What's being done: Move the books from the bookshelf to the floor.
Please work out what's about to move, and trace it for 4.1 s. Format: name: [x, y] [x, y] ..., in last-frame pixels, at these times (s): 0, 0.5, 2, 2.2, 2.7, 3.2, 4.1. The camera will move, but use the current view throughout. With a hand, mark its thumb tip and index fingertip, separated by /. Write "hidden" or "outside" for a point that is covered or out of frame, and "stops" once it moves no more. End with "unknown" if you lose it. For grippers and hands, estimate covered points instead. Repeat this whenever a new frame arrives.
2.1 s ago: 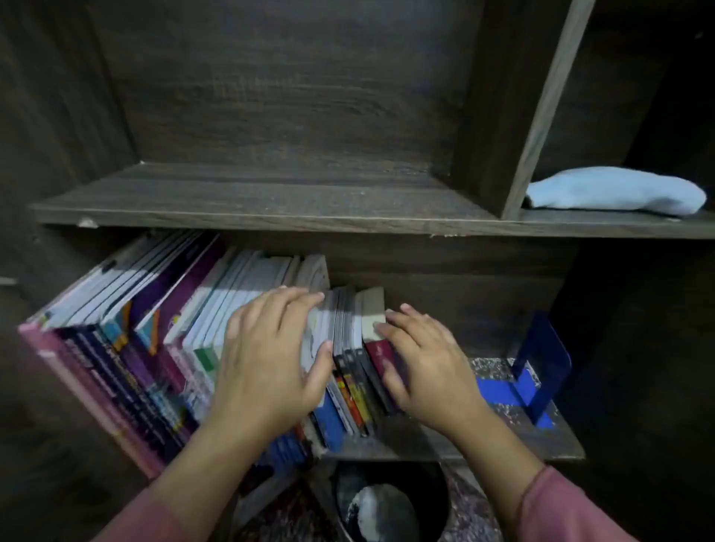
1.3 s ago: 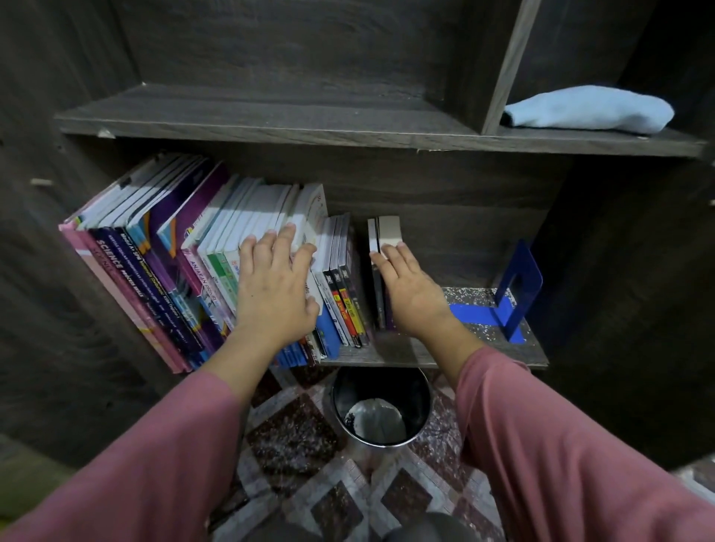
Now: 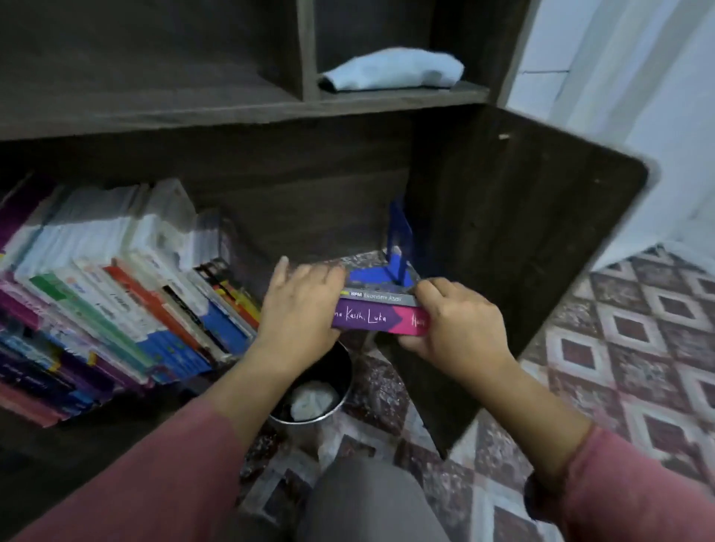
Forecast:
purple novel and gray economics book: [378, 312] [556, 473] [527, 501] stops
yellow and gray Cerita Hantu books: [237, 288] [237, 288] [237, 288] [237, 288] [237, 288] [237, 288] [275, 262]
left hand: [334, 330]/[337, 284] [536, 460]/[542, 436] [487, 416]/[480, 389] [434, 369]/[426, 342] [195, 305]/[170, 262] [179, 311]/[134, 230] [186, 314]/[132, 233]
right hand: [397, 348]/[420, 307] [563, 492]/[571, 465] [539, 421]/[536, 397] [498, 360]/[501, 335] [288, 295]/[282, 260] [235, 279]/[202, 243] [283, 244]/[266, 215]

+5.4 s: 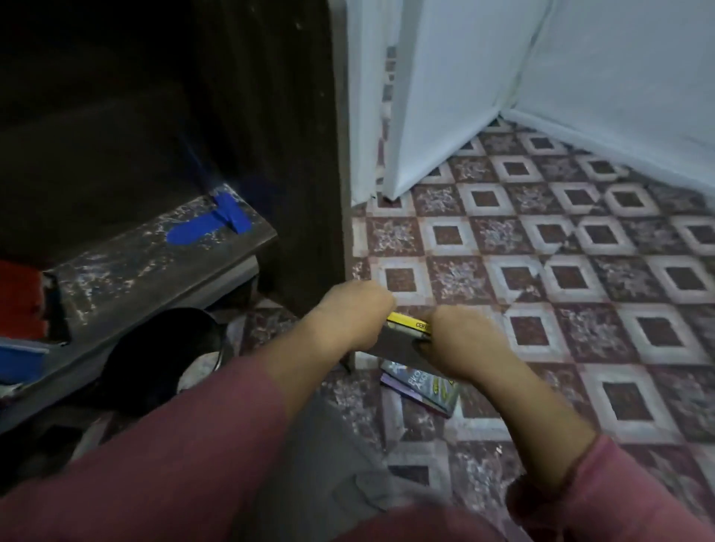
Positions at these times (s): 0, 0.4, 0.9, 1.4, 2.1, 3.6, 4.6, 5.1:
yellow and gray Cerita Hantu books: [407, 333] [420, 350] [426, 356] [418, 371] stops
red and pastel paperback bunch: [25, 304] [25, 304] [25, 304] [25, 304] [25, 304] [26, 272] [107, 220] [354, 287]
left hand: [373, 317]/[379, 315] [396, 353]/[404, 337] [387, 350]/[386, 329] [382, 348]/[380, 328] [103, 333]/[79, 292] outside [18, 308]/outside [309, 302]/[299, 297]
right hand: [416, 336]/[416, 328] [441, 367]/[425, 353] [432, 376]/[420, 349] [423, 369]/[420, 351] [167, 302]/[160, 260] outside [59, 186]/[44, 157] [363, 291]/[383, 261]

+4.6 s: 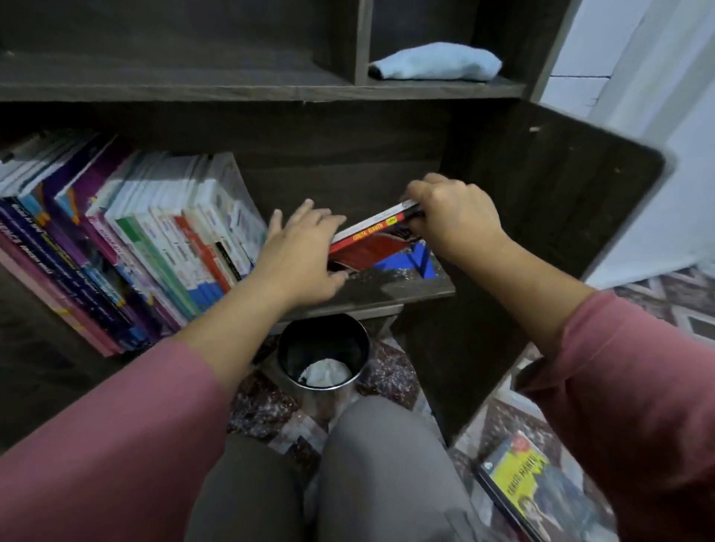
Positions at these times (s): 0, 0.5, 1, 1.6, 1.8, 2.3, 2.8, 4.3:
red and pastel paperback bunch: [372, 238] [543, 372] [584, 452] [555, 457] [527, 492] [517, 492] stops
left hand: [348, 274]/[343, 212] [527, 359]/[526, 351] [587, 434]/[589, 426] [510, 448]/[528, 433] [501, 438]/[513, 424] [505, 427]/[512, 412] [364, 396]/[362, 374] [182, 269]/[156, 197]
right hand: [405, 217]/[405, 199] [585, 371]/[607, 356] [624, 471]/[612, 456] [567, 498]/[566, 455] [541, 531]/[533, 488] [522, 485]/[531, 474] [425, 373]/[429, 379] [236, 217]/[195, 187]

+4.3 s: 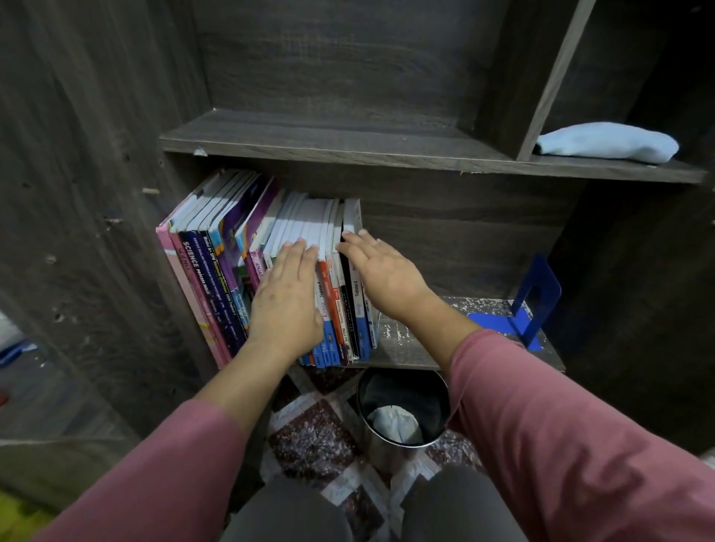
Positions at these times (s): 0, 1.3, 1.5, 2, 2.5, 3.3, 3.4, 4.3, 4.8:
blue-white biology book with small booklet: [360, 302] [361, 273] [369, 270] [472, 297] outside outside outside outside outside
left hand: [314, 309]/[309, 242] [317, 314]/[310, 244] [314, 316]/[310, 244] [450, 274]/[478, 232] outside outside outside [521, 416]/[517, 390] [338, 298]/[325, 273]
right hand: [369, 267]/[339, 234] [353, 299]/[383, 245] [365, 307]/[377, 306] [477, 317]/[486, 280] outside outside outside [593, 435]/[596, 409] [400, 307]/[399, 287]

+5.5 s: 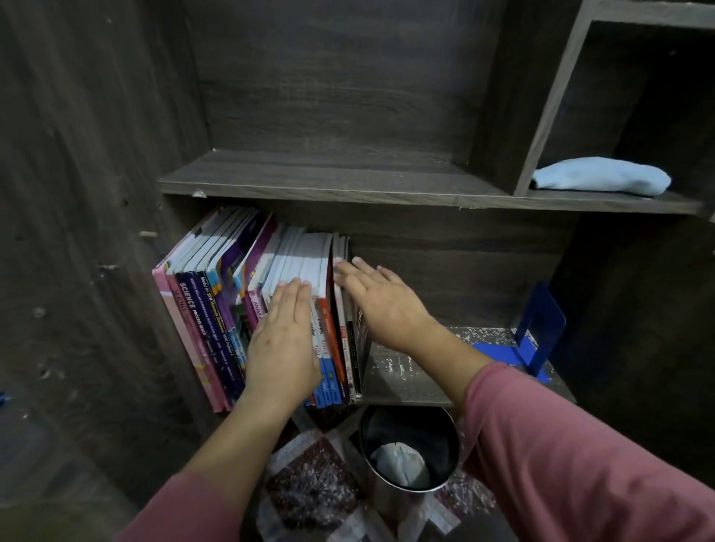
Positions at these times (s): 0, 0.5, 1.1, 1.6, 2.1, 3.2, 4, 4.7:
Ekonomi and black Hot Tips books: [350, 324] [373, 321] [554, 377] outside outside outside stops
Fokus Kimia and orange books: [331, 341] [331, 341] [331, 341] [331, 341] [331, 341] [331, 341] [331, 341] [349, 321]
left hand: [310, 347]/[303, 276] [355, 341]/[305, 272] [523, 366]/[505, 339] outside outside [587, 489]/[573, 453] [287, 339]/[281, 290] [309, 344]/[283, 271]
right hand: [361, 306]/[335, 265] [396, 267]/[383, 267] [665, 390]/[686, 370] outside outside [697, 527]/[695, 481] [347, 339]/[349, 292] [355, 286]/[334, 266]

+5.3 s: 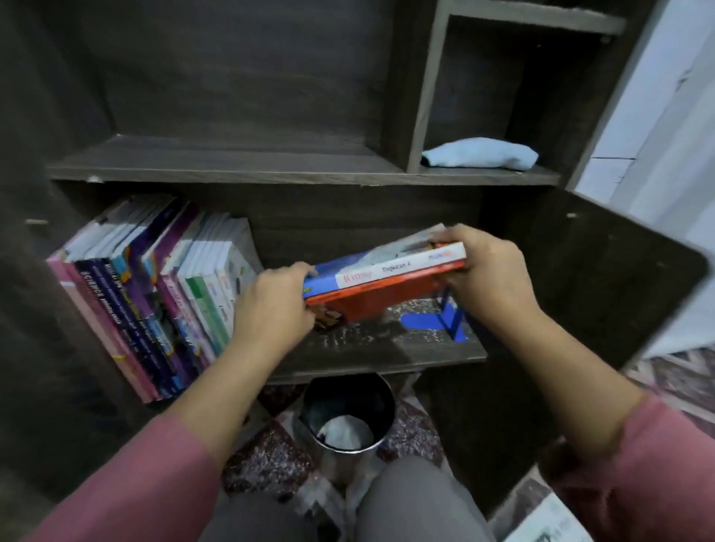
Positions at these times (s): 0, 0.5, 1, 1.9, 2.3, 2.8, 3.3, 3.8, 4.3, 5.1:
Fokus Kimia and orange books: [380, 277] [618, 490] outside outside stops
pair of blue-white Fokus textbooks: [232, 279] [232, 279] [232, 279] [232, 279] [232, 279] [232, 279] [232, 279] [251, 305] [280, 283] [514, 433]
left hand: [317, 306]/[319, 268] [585, 438]/[598, 437] [598, 510]/[612, 493] [560, 496]/[560, 477] [469, 397]/[469, 373] [226, 303]/[214, 261] [179, 321]/[178, 257] [184, 321]/[174, 257] [271, 329]/[199, 264] [530, 407]/[555, 402]
right hand: [429, 274]/[429, 246] [637, 519]/[646, 508] outside outside [515, 410]/[507, 388] [310, 301]/[301, 289] [241, 306]/[206, 253] [255, 269]/[217, 252] [298, 234]/[288, 230] [560, 440]/[569, 426]

